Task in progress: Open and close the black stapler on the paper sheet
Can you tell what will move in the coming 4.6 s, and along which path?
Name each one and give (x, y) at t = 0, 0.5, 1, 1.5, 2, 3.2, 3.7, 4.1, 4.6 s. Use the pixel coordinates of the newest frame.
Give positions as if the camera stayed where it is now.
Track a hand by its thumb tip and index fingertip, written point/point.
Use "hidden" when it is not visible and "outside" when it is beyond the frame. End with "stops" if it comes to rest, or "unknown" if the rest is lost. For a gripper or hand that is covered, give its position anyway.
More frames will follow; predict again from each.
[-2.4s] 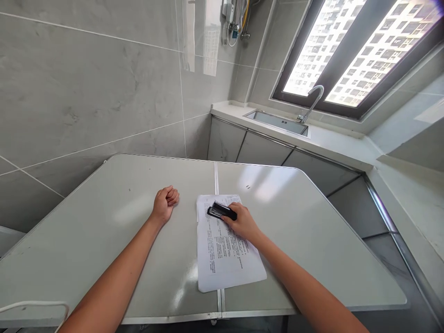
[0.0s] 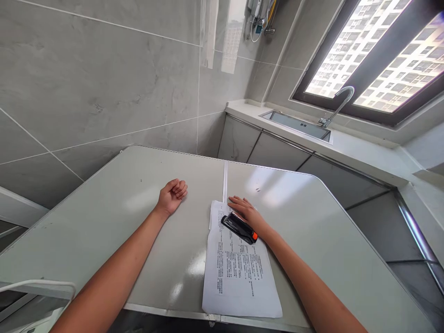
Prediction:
black stapler with orange button: (239, 228) (201, 222) (190, 219) stops
printed white paper sheet: (238, 261) (196, 255) (181, 250) (181, 250) (181, 250) (181, 250) (184, 253) (190, 251) (221, 246)
small strip of staples: (258, 190) (258, 190) (258, 190) (250, 193) (255, 191) (188, 186) (189, 184) stops
left hand: (180, 180)/(172, 191) (167, 176)/(161, 188) (165, 176)/(159, 188) (167, 177)/(160, 188) (168, 177)/(161, 188) (187, 183)/(187, 191) (195, 197)/(193, 199) (190, 187)/(192, 189) (204, 206)/(205, 207)
right hand: (233, 212)/(226, 205) (197, 208)/(192, 197) (201, 197)/(197, 189) (255, 194)/(249, 192) (259, 193)/(254, 192) (216, 190)/(213, 191) (213, 208)/(214, 207) (215, 214)/(213, 205) (241, 214)/(237, 207)

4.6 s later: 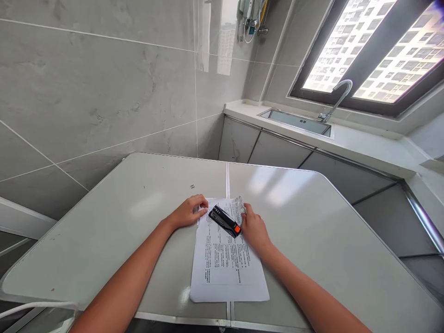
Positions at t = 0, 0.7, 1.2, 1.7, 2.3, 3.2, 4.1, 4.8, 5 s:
black stapler with orange button: (225, 221) (227, 217) (229, 210) (230, 212) (231, 213) (240, 204) (234, 208) stops
left hand: (207, 210)/(208, 210) (219, 225)/(215, 214) (215, 218)/(216, 211) (218, 220)/(214, 215) (218, 222)/(213, 216) (199, 195)/(202, 191) (219, 221)/(228, 214) (224, 222)/(229, 216) (201, 196)/(204, 195)
right hand: (245, 216)/(240, 209) (232, 219)/(228, 214) (235, 212)/(234, 204) (239, 211)/(246, 214) (232, 216)/(231, 208) (243, 207)/(244, 203) (225, 232)/(211, 231) (233, 226)/(220, 223) (256, 203)/(248, 198)

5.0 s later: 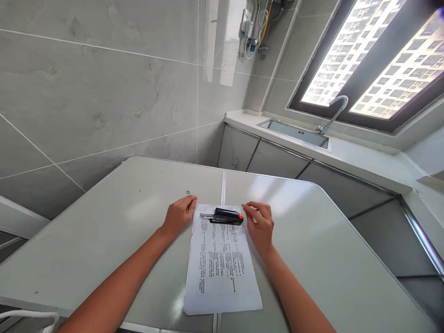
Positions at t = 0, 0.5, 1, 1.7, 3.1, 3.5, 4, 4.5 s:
small strip of staples: (188, 192) (220, 196) (252, 200) stops
left hand: (197, 202)/(200, 201) (187, 200)/(191, 201) (191, 202)/(195, 205) (205, 210)/(210, 208) (209, 218)/(210, 214) (208, 218)/(211, 216) (205, 216)/(207, 216) (209, 214)/(210, 212)
right hand: (250, 212)/(242, 206) (254, 207)/(253, 210) (255, 206)/(253, 202) (239, 213)/(233, 209) (238, 213)/(232, 213) (238, 213)/(232, 213) (229, 221)/(225, 211) (235, 217)/(233, 208)

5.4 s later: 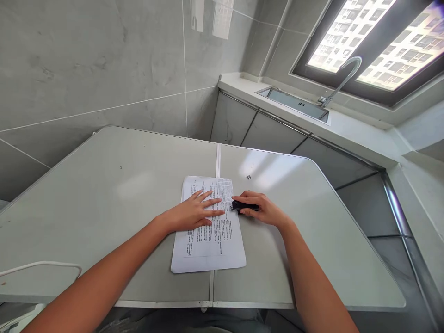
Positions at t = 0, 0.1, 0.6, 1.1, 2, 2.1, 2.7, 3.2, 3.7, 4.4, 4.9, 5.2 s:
black stapler with orange button: (245, 205) (243, 207) (239, 204) (237, 205) (240, 206) (254, 200) (220, 199) (245, 209) (231, 211) (207, 208) (203, 210) (192, 202)
printed white paper sheet: (208, 226) (208, 226) (208, 226) (208, 226) (208, 226) (208, 226) (208, 226) (235, 231) (219, 233) (197, 231) (192, 235) (183, 226)
left hand: (212, 224)/(225, 214) (211, 222)/(226, 215) (211, 222)/(226, 217) (211, 222)/(225, 218) (209, 222)/(223, 217) (210, 222)/(223, 216) (171, 171)/(161, 186) (173, 169)/(163, 184) (173, 170)/(164, 185) (162, 165)/(153, 180) stops
right hand: (242, 212)/(232, 199) (240, 211)/(229, 199) (235, 208)/(225, 198) (234, 208)/(224, 201) (246, 210)/(233, 197) (262, 203)/(253, 189) (225, 206)/(218, 192) (255, 186)/(253, 182) (223, 189)/(225, 176) (199, 187)/(203, 175) (198, 186)/(200, 175) (187, 180)/(192, 168)

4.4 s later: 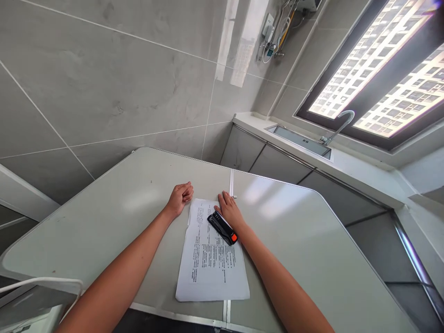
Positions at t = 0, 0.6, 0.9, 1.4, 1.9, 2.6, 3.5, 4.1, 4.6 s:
black stapler with orange button: (222, 228) (218, 229) (209, 220) (206, 220) (206, 220) (206, 220) (239, 220) (237, 217) (236, 218)
printed white paper sheet: (211, 251) (206, 254) (198, 244) (193, 243) (193, 242) (212, 244) (228, 254) stops
left hand: (192, 184)/(182, 196) (193, 185)/(183, 196) (191, 184)/(182, 195) (197, 197)/(200, 196) (196, 193)/(199, 190) (195, 190)/(195, 185) (221, 228)/(224, 214) (220, 222)/(220, 217) (221, 223)/(220, 218)
right hand: (216, 207)/(219, 197) (215, 206)/(217, 196) (206, 200)/(210, 189) (217, 209)/(219, 202) (220, 215)/(218, 202) (240, 218)/(235, 223) (245, 224)/(240, 215) (259, 215)/(254, 225) (255, 218)/(250, 226)

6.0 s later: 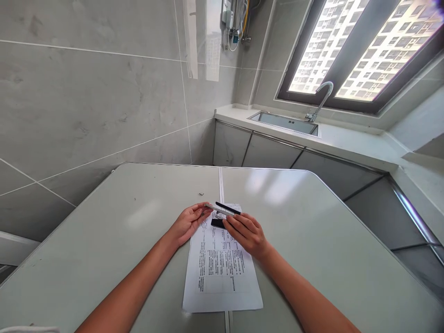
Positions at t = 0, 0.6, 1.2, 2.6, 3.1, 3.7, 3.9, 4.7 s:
black stapler with orange button: (226, 216) (227, 217) (230, 219) (230, 218) (225, 219) (227, 219) (227, 222) (260, 208)
left hand: (204, 209)/(208, 205) (200, 208)/(198, 203) (213, 234)/(218, 225) (199, 207)/(203, 208) (207, 217)/(212, 218) (203, 220)/(207, 222) (202, 221)/(206, 227) (221, 239)/(225, 223)
right hand: (233, 226)/(221, 226) (228, 222)/(226, 212) (219, 237)/(207, 236) (242, 210)/(237, 207) (228, 222)/(224, 212) (230, 221)/(225, 213) (231, 225)/(225, 216) (263, 209)/(260, 201)

